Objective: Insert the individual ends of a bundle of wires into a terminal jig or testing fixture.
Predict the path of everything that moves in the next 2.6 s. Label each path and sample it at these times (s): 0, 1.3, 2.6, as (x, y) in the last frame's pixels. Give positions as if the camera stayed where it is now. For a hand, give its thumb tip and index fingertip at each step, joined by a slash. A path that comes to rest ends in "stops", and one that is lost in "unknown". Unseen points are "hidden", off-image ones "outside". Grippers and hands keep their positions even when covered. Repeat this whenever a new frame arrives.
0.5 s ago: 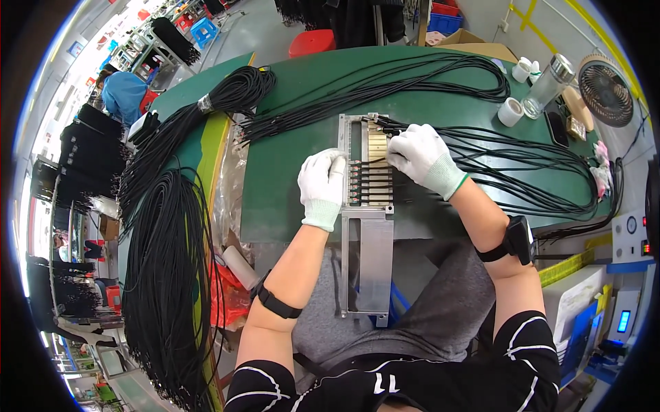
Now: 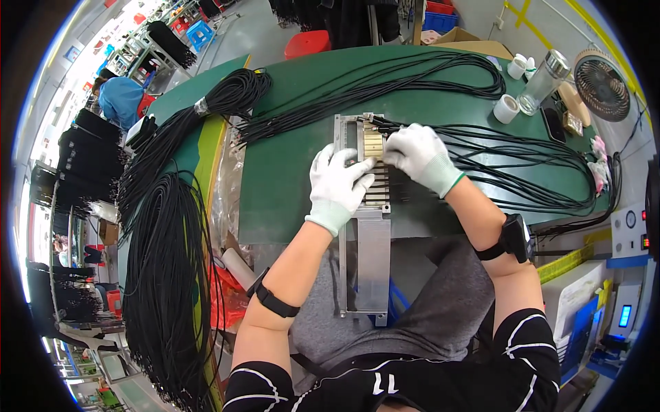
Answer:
black cable with metal terminal: (381, 161) (371, 173) (384, 158)
metal terminal jig: (364, 202) (370, 214) (370, 215)
left hand: (367, 174)/(369, 162) (364, 173)/(360, 170) (347, 168)/(346, 167)
right hand: (390, 154)/(395, 150) (377, 179)/(380, 168) (398, 161)/(396, 155)

